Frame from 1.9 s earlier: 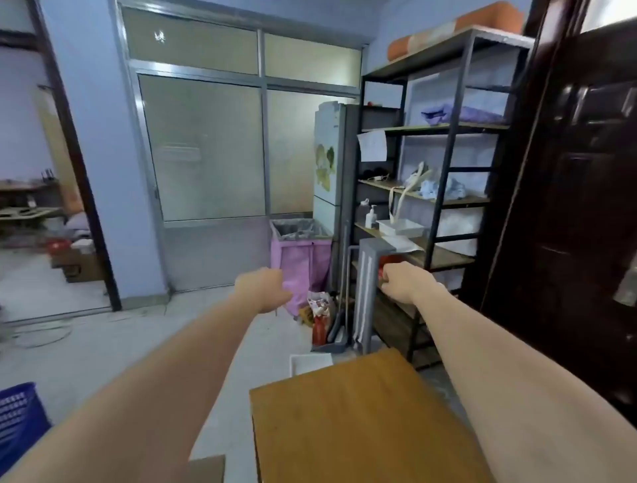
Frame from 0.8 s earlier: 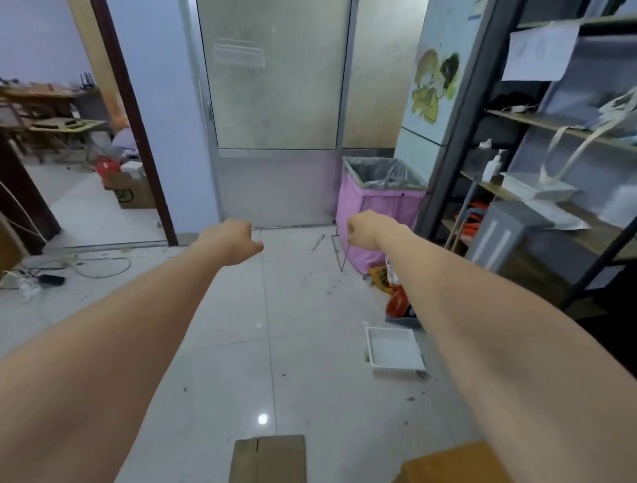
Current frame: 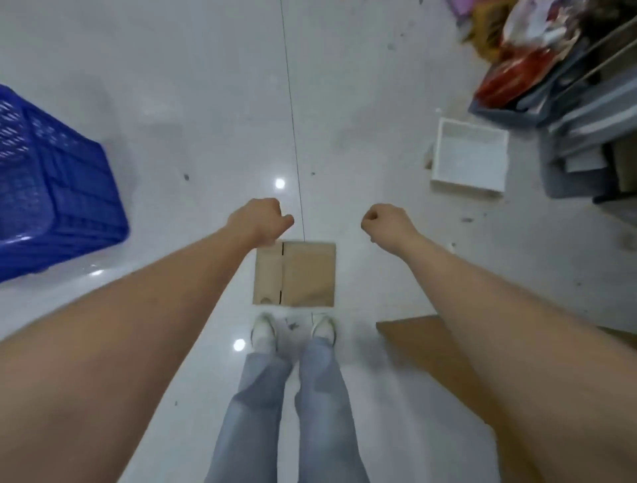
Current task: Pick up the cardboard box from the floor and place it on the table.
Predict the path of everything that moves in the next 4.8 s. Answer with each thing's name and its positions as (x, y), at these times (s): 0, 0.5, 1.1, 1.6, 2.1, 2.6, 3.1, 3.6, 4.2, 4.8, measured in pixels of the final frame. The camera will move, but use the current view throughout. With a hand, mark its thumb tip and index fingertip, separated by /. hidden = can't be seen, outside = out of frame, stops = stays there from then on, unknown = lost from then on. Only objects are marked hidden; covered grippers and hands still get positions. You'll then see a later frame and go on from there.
brown cardboard box: (295, 274) (295, 274) (295, 272) (305, 240) hidden hidden hidden hidden hidden hidden
left hand: (286, 211)/(274, 215) (268, 284)/(255, 281) (270, 273)/(251, 275) (274, 228)/(256, 229) unknown
right hand: (371, 218)/(369, 228) (327, 293)/(328, 297) (322, 273)/(332, 273) (342, 233)/(351, 234) unknown

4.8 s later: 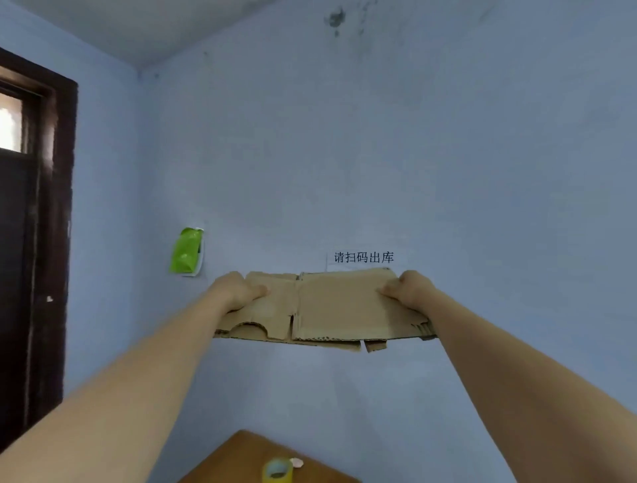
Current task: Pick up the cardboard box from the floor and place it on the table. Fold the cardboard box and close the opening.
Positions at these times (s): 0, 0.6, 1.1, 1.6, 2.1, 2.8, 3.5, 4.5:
brown cardboard box: (323, 308) (371, 319) (329, 323) (276, 341) (250, 416) outside (224, 481) (226, 472)
left hand: (267, 285)/(238, 285) (340, 309)/(321, 310) (303, 314)/(284, 314) (253, 344)/(227, 343) (223, 452)/(210, 442) outside outside (237, 470)/(219, 473)
right hand: (381, 286)/(396, 287) (409, 306)/(418, 299) (359, 312)/(362, 305) (302, 332)/(300, 321) (266, 396)/(259, 387) (248, 473)/(241, 461) (246, 428)/(240, 433) (258, 457)/(232, 446)

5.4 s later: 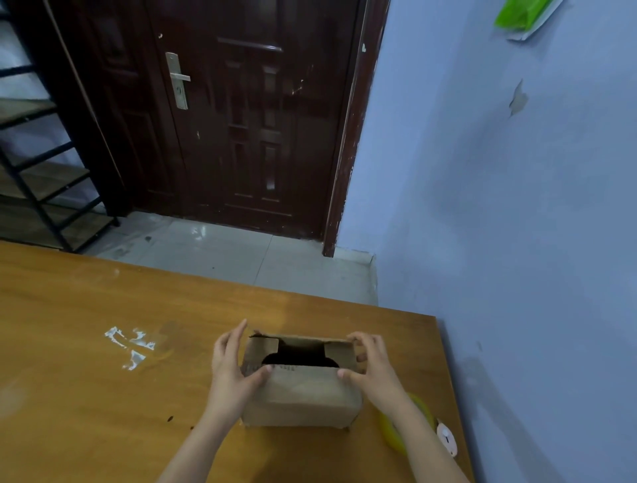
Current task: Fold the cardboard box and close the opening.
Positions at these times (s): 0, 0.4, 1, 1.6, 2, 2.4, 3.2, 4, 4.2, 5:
brown cardboard box: (302, 380) (300, 380) (302, 377) (298, 381) (296, 400) (298, 402) (307, 425) (293, 419) (294, 408) (297, 392)
left hand: (271, 363)/(245, 318) (269, 364)/(267, 354) (266, 360)/(241, 341) (263, 429)/(249, 390) (212, 419)/(215, 381) (243, 370)/(264, 332) (247, 379)/(239, 381) (303, 459)/(317, 402) (302, 443)/(321, 389) (314, 398)/(307, 359)
right hand: (333, 368)/(342, 344) (340, 362)/(338, 360) (344, 363)/(342, 359) (344, 429)/(353, 423) (367, 412)/(360, 389) (357, 363)/(337, 339) (362, 385)/(367, 394) (355, 407)/(355, 403) (351, 396)/(358, 379) (309, 397)/(316, 362)

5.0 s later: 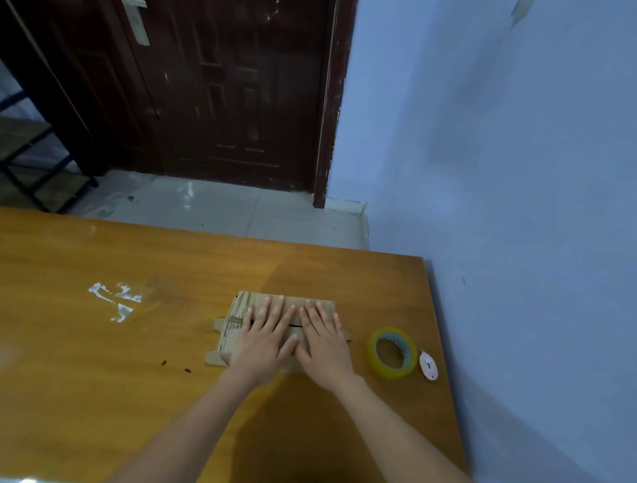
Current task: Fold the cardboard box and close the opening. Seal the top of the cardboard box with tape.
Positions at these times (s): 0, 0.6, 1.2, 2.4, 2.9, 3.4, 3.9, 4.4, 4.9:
yellow roll of packing tape: (391, 353) (392, 347) (393, 350) (334, 332) (312, 309) (337, 297) (366, 280) (360, 287) (373, 312)
left hand: (298, 335)/(291, 300) (298, 334)/(291, 300) (297, 335)/(289, 300) (304, 280)/(306, 294) (283, 283)/(281, 292) (262, 263)/(260, 272) (263, 289)/(265, 293) (250, 294)/(250, 295) (238, 296)/(237, 301)
right hand: (295, 335)/(301, 303) (364, 354)/(388, 334) (369, 344)/(368, 332) (320, 308)/(333, 265) (314, 321)/(309, 270) (342, 311)/(346, 286) (378, 278)/(392, 252) (384, 289)/(379, 256) (400, 308)/(377, 288)

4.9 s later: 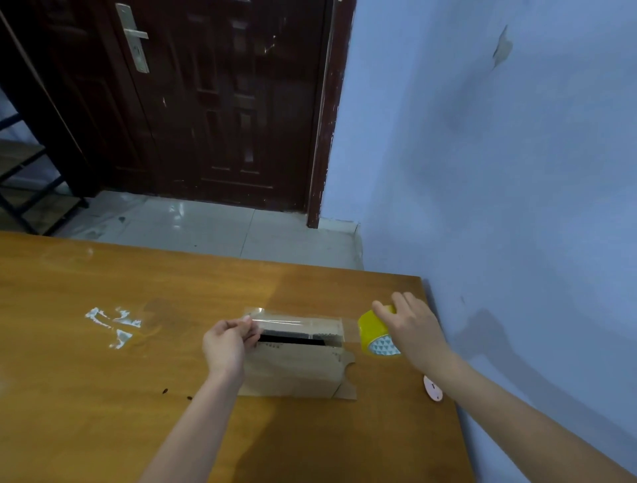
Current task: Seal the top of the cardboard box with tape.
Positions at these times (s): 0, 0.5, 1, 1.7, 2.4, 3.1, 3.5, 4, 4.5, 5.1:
yellow roll of packing tape: (381, 333) (375, 341) (369, 343) (374, 341) (370, 342) (364, 344) (356, 347) stops
left hand: (247, 319)/(246, 324) (247, 330)/(247, 336) (244, 333)/(247, 337) (228, 333)/(245, 337) (230, 336)/(234, 334) (224, 334)/(226, 328) (217, 339)/(225, 329) (215, 324)/(215, 328) (211, 329)/(211, 340) (217, 344)/(215, 349)
right hand: (407, 328)/(384, 309) (382, 349)/(372, 315) (383, 360)/(366, 328) (385, 349)/(378, 325) (388, 366)/(372, 333) (389, 356)/(365, 334) (374, 344)/(351, 326) stops

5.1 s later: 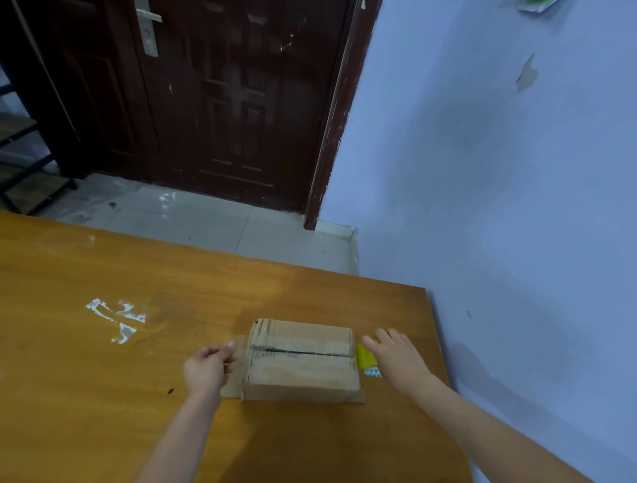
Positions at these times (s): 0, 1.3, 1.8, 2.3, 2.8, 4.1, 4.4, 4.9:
brown cardboard box: (302, 361) (292, 363) (291, 365) (294, 367) (295, 369) (317, 377) (316, 377) (310, 367)
yellow roll of packing tape: (369, 359) (360, 390) (351, 404) (348, 405) (344, 403) (344, 405) (361, 442) (381, 411)
left hand: (232, 345)/(230, 351) (233, 342)/(231, 345) (262, 306)/(254, 312) (262, 309)/(251, 311) (261, 308)/(248, 306) (345, 388)/(309, 340) (342, 385)/(311, 341) (340, 365)/(309, 330)
right hand: (388, 353)/(363, 334) (373, 395)/(362, 367) (343, 416)/(349, 381) (341, 417)/(354, 394) (339, 413)/(351, 392) (340, 426)/(351, 399) (345, 445)/(350, 406) (379, 426)/(383, 402)

